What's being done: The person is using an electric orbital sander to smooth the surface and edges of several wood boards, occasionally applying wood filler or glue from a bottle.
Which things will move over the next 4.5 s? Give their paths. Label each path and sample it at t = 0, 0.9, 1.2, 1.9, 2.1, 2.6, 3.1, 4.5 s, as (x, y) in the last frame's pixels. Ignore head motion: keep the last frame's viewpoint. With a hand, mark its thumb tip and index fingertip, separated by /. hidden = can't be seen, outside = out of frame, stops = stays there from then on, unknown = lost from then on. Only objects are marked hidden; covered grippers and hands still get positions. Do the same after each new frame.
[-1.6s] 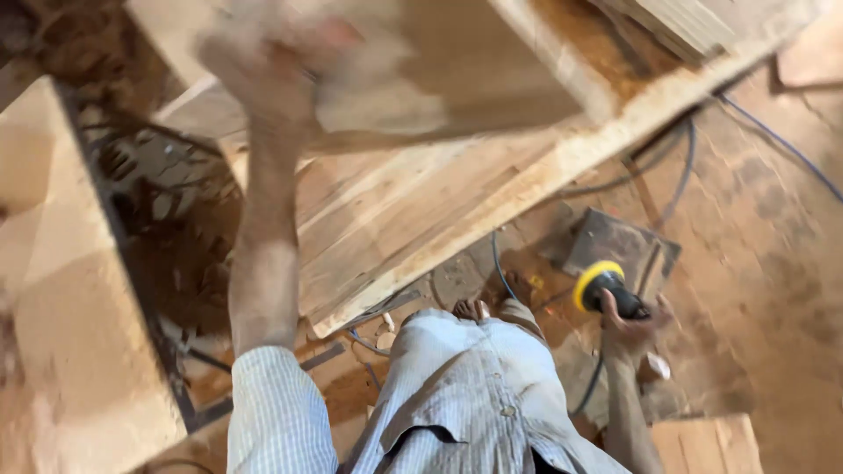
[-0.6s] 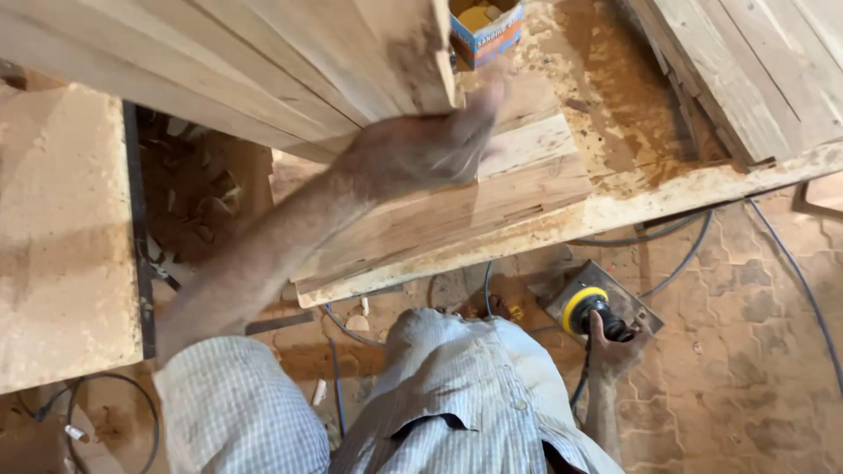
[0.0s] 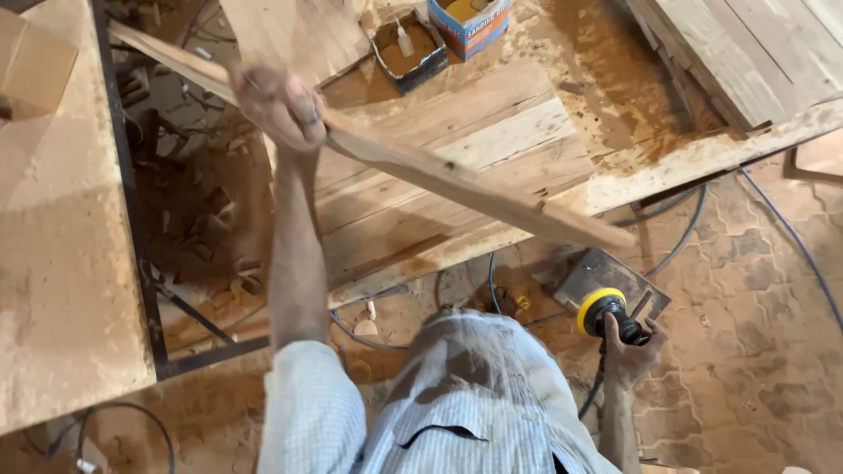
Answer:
wooden board panel: (375, 147) (349, 130) (371, 140) (376, 133) (379, 138) (379, 133) (378, 128) (398, 146)
black and yellow orbital sander: (610, 317) (558, 279) (543, 269) (534, 269) (538, 264) (541, 258) (553, 249) (590, 247)
left hand: (306, 83)/(301, 101) (412, 144)/(398, 142) (423, 143)/(406, 149) (409, 137)/(396, 146) (409, 136)/(398, 146) (404, 134)/(392, 144) (402, 127)/(393, 143) (551, 164)/(521, 171)
right hand: (608, 315)/(648, 318) (570, 276)/(590, 271) (561, 261)/(565, 258) (550, 267)/(560, 269) (553, 260)/(564, 263) (557, 252)/(568, 255) (567, 244)/(585, 242) (612, 237)/(617, 236)

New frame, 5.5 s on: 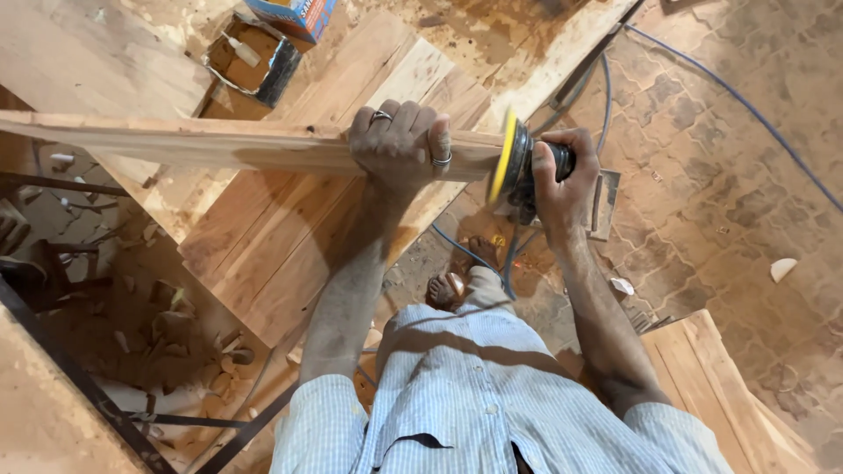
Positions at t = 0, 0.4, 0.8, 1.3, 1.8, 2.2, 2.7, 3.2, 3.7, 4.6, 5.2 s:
wooden board panel: (257, 145) (253, 127) (267, 121) (253, 154) (266, 153) (267, 175) (285, 222) (271, 254) (238, 251) (241, 246) (226, 245)
black and yellow orbital sander: (527, 161) (532, 142) (515, 155) (503, 170) (515, 143) (504, 149) (599, 57) outside (376, 5) (348, 32) outside
left hand: (441, 108)/(424, 135) (443, 119)/(420, 138) (436, 124)/(416, 139) (434, 98)/(416, 125) (434, 70)/(426, 97) (457, 97)/(419, 101) (308, 187)/(304, 191) (323, 170)/(272, 198) (309, 156)/(257, 170) (280, 153)/(270, 165) (309, 137)/(262, 174)
right hand: (541, 147)/(547, 142) (544, 99)/(540, 103) (511, 122)/(515, 133) (511, 170)/(526, 166) (528, 143)/(544, 144) (518, 139)/(542, 133) (602, 66)/(670, 27) outside outside (329, 12)/outside outside

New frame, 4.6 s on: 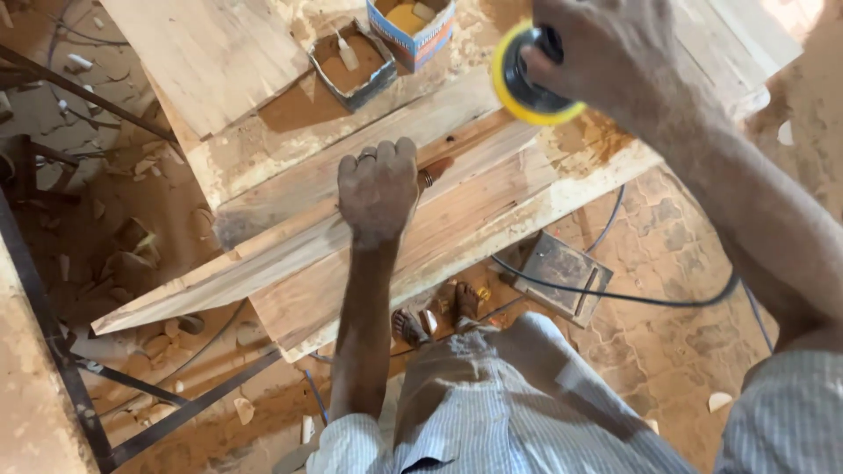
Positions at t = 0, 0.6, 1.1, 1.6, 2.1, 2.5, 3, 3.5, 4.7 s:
wooden board panel: (336, 226) (329, 222) (339, 215) (327, 218) (355, 207) (345, 209) (323, 215) (327, 204) (343, 192)
black and yellow orbital sander: (543, 71) (557, 50) (559, 58) (607, 85) (412, 144) (357, 173) (208, 248) (348, 150) (432, 133)
left hand: (414, 151)/(399, 158) (460, 149)/(397, 166) (454, 145)/(394, 155) (384, 176)/(323, 172) (214, 261)/(165, 274) (210, 262)/(166, 271) (205, 264)/(152, 275) (205, 251)/(160, 264) (179, 259)/(134, 265)
right hand: (535, 48)/(551, 24) (521, 34)/(519, 10) (548, 77)/(575, 37) (607, 69)/outside (386, 146)/(379, 89) (352, 203)/(332, 126) (221, 281)/(151, 215) (335, 191)/(312, 118) (422, 181)/(447, 110)

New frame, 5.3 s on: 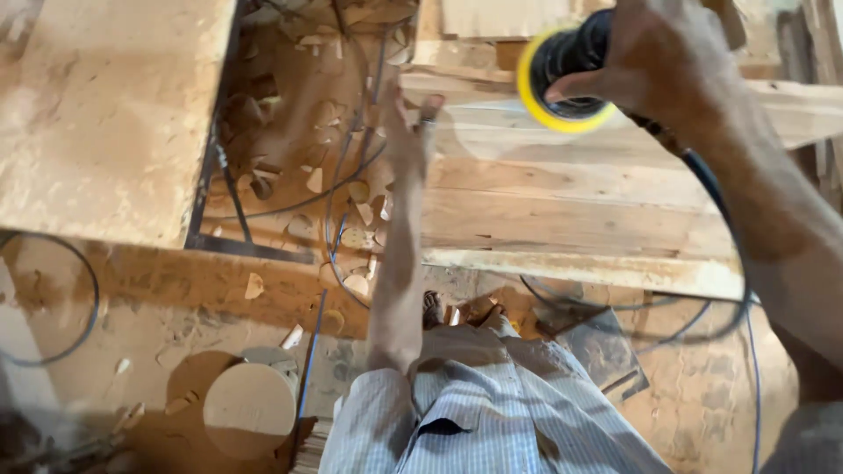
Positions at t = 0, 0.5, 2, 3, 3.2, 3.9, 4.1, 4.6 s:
wooden board panel: (626, 116) (602, 131) (671, 114) (588, 130) (583, 123) (589, 125) (586, 131) (581, 133)
black and yellow orbital sander: (574, 72) (405, 75) (528, 234) (543, 237) stops
left hand: (435, 96)/(391, 70) (435, 122)/(418, 99) (531, 80)/(495, 81) (601, 142)/(571, 106) (626, 139)/(588, 113) (639, 137)/(599, 109) (638, 143)/(600, 114) (664, 154)/(627, 123)
right hand: (557, 97)/(615, 31) (399, 115)/(393, 10) (512, 247)/(536, 194) (604, 95)/(602, 95) (577, 101)/(576, 104) (688, 109)/(679, 112) (702, 141)/(691, 135) (667, 99)/(664, 105)

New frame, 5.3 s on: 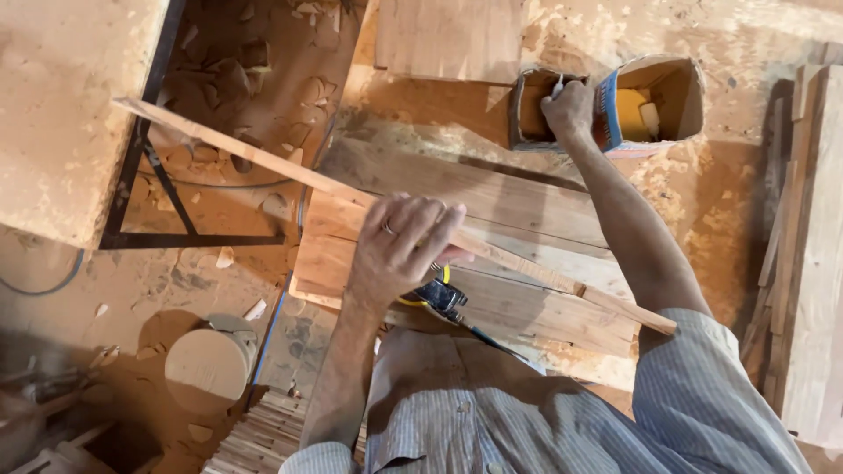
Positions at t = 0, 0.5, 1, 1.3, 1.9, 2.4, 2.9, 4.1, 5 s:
wooden board panel: (395, 217) (381, 206) (374, 197) (376, 195) (374, 192) (372, 197) (386, 216) (424, 198) (367, 207)
black and yellow orbital sander: (435, 291) (435, 291) (435, 291) (435, 291) (435, 291) (435, 291) (435, 291) (384, 297) (497, 297)
small white glue bottle: (557, 90) (585, 189) (501, 280) (498, 273) (511, 259) (597, 97) (536, 105) stops
left hand: (475, 254)/(459, 210) (447, 253)/(417, 211) (436, 256)/(414, 207) (439, 257)/(416, 207) (438, 256)/(418, 207) (448, 247)/(420, 210) (452, 247)/(422, 213) (419, 233)/(386, 170) (411, 240)/(359, 206)
right hand: (546, 95)/(555, 102) (567, 203)/(569, 178) (497, 288)/(505, 261) (493, 282)/(504, 259) (511, 268)/(523, 248) (595, 99)/(606, 104) (562, 83)/(564, 82) (386, 304)/(416, 267) (500, 295)/(540, 237)

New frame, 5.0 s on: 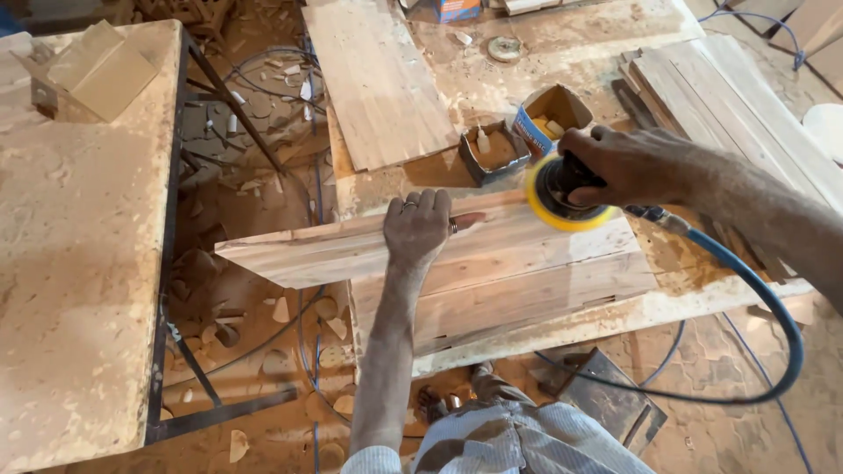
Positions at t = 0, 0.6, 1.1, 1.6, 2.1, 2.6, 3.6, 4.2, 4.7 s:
wooden board panel: (428, 237) (459, 237) (460, 244) (460, 247) (459, 251) (601, 220) (769, 162) stops
black and yellow orbital sander: (574, 188) (538, 216) (553, 231) (537, 314) (515, 310) (549, 299) (514, 281) (507, 236) (615, 175)
left hand: (486, 218)/(436, 219) (476, 224)/(448, 215) (488, 239)/(450, 236) (480, 241)/(451, 237) (459, 254)/(439, 249) (665, 238)/(673, 233) (477, 272)/(470, 269) (393, 262)/(359, 252) (392, 258)/(351, 253)
right hand: (570, 201)/(569, 157) (550, 225)/(546, 176) (548, 235)/(544, 186) (528, 329)/(531, 279) (495, 320)/(511, 265) (699, 261)/(669, 245) (520, 271)/(512, 242) (480, 233)/(478, 230) (599, 163)/(602, 165)

